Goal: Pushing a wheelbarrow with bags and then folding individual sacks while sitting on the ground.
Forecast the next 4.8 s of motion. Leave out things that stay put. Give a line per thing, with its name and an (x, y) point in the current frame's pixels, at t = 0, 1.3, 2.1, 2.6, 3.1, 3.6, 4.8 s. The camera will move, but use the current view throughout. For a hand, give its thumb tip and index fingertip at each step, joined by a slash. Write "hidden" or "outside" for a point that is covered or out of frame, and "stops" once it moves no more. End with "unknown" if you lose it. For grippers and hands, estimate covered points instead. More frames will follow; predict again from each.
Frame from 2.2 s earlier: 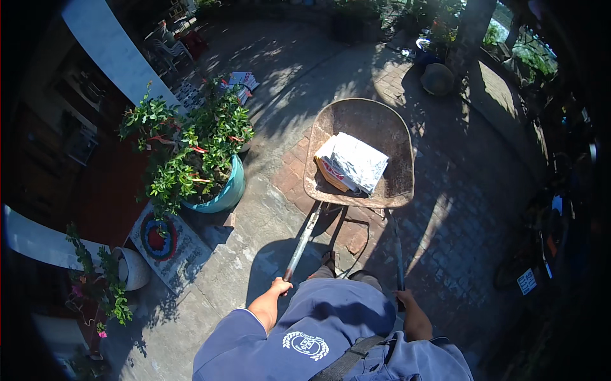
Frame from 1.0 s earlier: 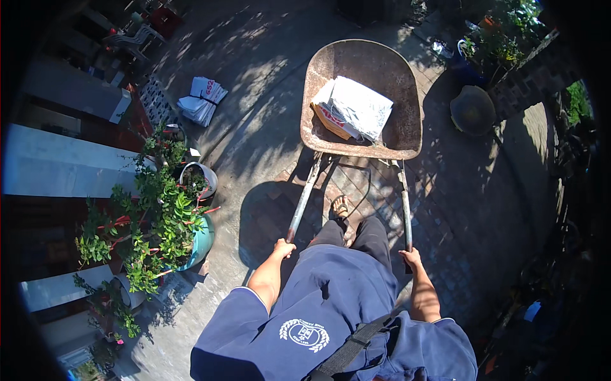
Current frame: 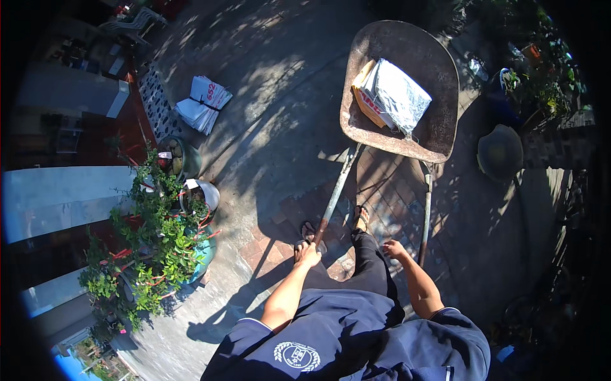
frayed white woven sack with green logo: (401, 95) (401, 95) (389, 111) (378, 99) (329, 70) (285, 54) (366, 79)
folded yellow sack: (368, 105) (368, 105) (340, 97) (327, 87) (296, 56) (270, 41) (324, 65)
left hand: (320, 252)/(313, 243) (318, 113)/(318, 116) (378, 87)/(386, 84) (371, 71)/(361, 74) (322, 35)/(324, 44) (283, 15)/(293, 24) (370, 31)/(362, 41)
right hand: (383, 245)/(385, 244) (379, 162)/(375, 170) (366, 103)/(357, 108) (357, 92)/(352, 94) (286, 53)/(292, 59) (248, 33)/(256, 40) (326, 50)/(332, 59)

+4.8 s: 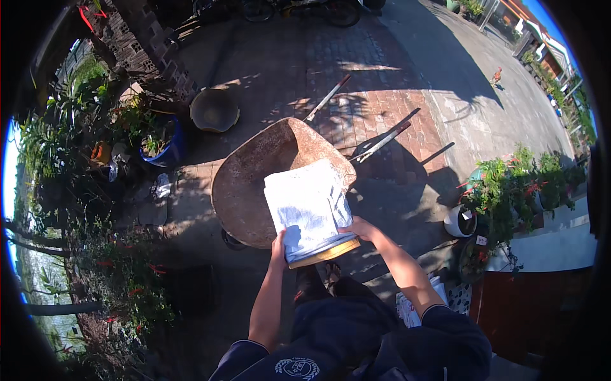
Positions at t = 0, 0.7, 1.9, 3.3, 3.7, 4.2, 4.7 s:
frayed white woven sack with green logo: (308, 208) (310, 210) (312, 294) (415, 333) stops
folded yellow sack: (325, 253) (326, 245) (293, 315) (394, 338) stops
left hand: (284, 229)/(295, 230) (290, 216)/(287, 216) (297, 349)/(295, 339) outside outside (321, 332)/(322, 327) (326, 316)/(326, 314)
right hand: (340, 230)/(337, 224) (323, 205)/(324, 207) (327, 344)/(325, 345) outside outside outside (374, 369)/(378, 364)

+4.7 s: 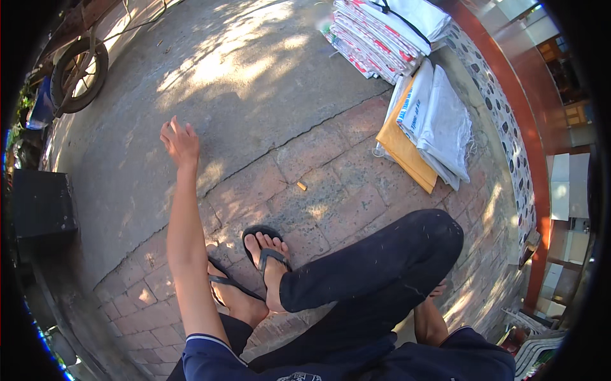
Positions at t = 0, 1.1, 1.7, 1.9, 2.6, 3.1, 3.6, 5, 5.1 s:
frayed white woven sack with green logo: (445, 126) (445, 126) (445, 126) (450, 121) (311, 213) (272, 282) (272, 306) (207, 296) (208, 299)
left hand: (187, 127)/(176, 116) (148, 314)/(145, 307) (343, 309)/(327, 296) (340, 306)/(323, 293) (245, 306)/(186, 306) (242, 319)/(238, 307) (253, 353)/(235, 334) (170, 361)/(163, 349) (170, 364)/(164, 351)
right hand: (407, 260)/(411, 244) (379, 298)/(378, 284) (395, 267)/(398, 255) (452, 169)/(462, 172) (275, 297)/(272, 288) (283, 339)/(263, 302) (270, 350)/(262, 338) (365, 298)/(365, 295) (364, 303)/(365, 299)

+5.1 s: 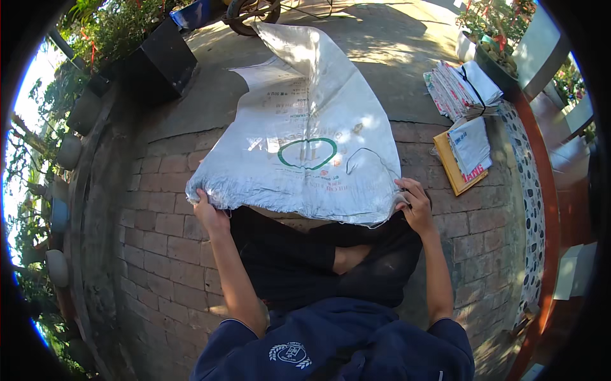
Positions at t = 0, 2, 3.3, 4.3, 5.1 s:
frayed white woven sack with green logo: (305, 138) (308, 140) (319, 133) (309, 142) (298, 141)
left hand: (199, 189)/(203, 180) (176, 138)/(168, 132) (236, 176)/(235, 180) (225, 173)/(228, 177) (231, 150)/(231, 150)
right hand: (400, 201)/(403, 193) (444, 145)/(438, 144) (398, 154)/(403, 153) (293, 163)/(302, 145) (297, 191)/(301, 173)

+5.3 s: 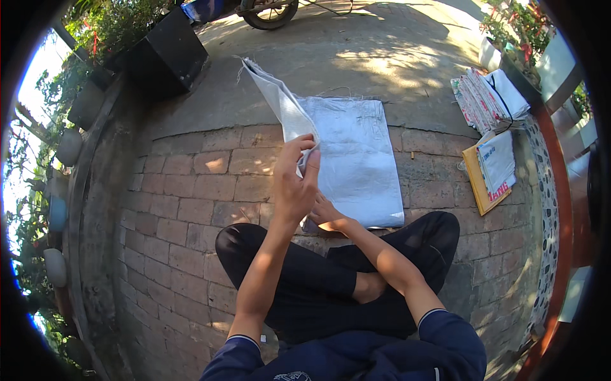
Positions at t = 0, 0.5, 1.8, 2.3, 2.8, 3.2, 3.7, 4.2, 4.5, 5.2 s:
frayed white woven sack with green logo: (339, 157) (343, 162) (342, 158) (374, 175) (354, 168) (343, 164) (413, 156) (480, 298) (485, 296) (485, 296)
white sack with red and blue lettering: (497, 164) (497, 164) (497, 164) (497, 164) (497, 164) (497, 164) (497, 164) (497, 164) (497, 164) (489, 154)
left hand: (314, 155)/(311, 148) (371, 222)/(371, 202) (367, 217)/(363, 195) (343, 214)/(351, 195) (335, 198)/(329, 200) (328, 198)/(317, 193) (354, 194)/(343, 183) (368, 219)/(361, 204) (367, 219)/(360, 202) (371, 222)/(365, 204)
right hand: (303, 211)/(304, 192) (357, 225)/(358, 219) (376, 199)/(376, 199) (418, 179)/(425, 173) (380, 177)/(391, 166) (383, 174)/(397, 179) (430, 185)/(433, 181) (474, 320)/(481, 322) (494, 249)/(505, 237) (490, 180)/(490, 181)

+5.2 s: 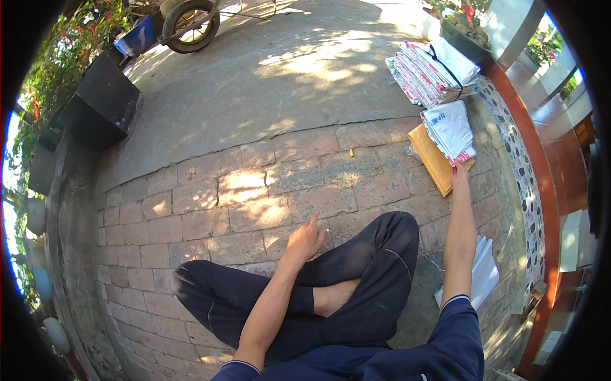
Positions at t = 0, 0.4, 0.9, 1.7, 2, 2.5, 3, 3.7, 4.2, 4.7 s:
white sack with red and blue lettering: (449, 131) (370, 126) (283, 188) (289, 229) (281, 230) (279, 232) (285, 236) outside (243, 111) (260, 154)
left hand: (326, 232)/(317, 214) (306, 214)/(286, 182) (253, 201)/(250, 198) (286, 203)/(255, 184) (265, 194)/(244, 183) (278, 204)/(250, 186) (302, 223)/(280, 187) unknown
right hand: (455, 158)/(456, 159) (369, 155)/(367, 153) (335, 196)/(331, 195) (303, 214)/(295, 202) (299, 222)/(289, 211) (303, 238)/(287, 211) (296, 207)/(293, 211) unknown

